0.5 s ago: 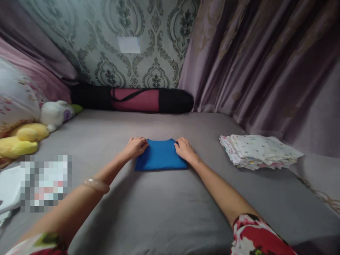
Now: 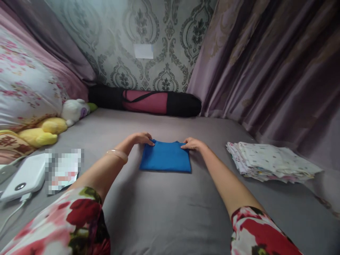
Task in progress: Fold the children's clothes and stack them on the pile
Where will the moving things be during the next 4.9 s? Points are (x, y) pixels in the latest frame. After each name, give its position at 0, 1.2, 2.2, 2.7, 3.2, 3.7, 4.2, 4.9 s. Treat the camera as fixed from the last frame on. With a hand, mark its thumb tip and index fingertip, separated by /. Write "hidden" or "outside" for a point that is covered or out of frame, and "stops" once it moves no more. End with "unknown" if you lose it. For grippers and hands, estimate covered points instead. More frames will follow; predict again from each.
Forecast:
blue children's shirt: (166, 157) (168, 151) stops
left hand: (154, 145)/(153, 143) (149, 160)/(154, 158) (148, 159)/(151, 147) (146, 159)/(150, 147) (145, 159)/(149, 146) (140, 153)/(142, 143) (140, 152)/(143, 144) (152, 157)/(153, 149)
right hand: (181, 148)/(183, 147) (190, 159)/(181, 159) (165, 146)/(169, 138) (160, 147)/(164, 140) (153, 146)/(157, 139) (144, 146)/(149, 138) (143, 152)/(147, 143) (164, 145)/(169, 139)

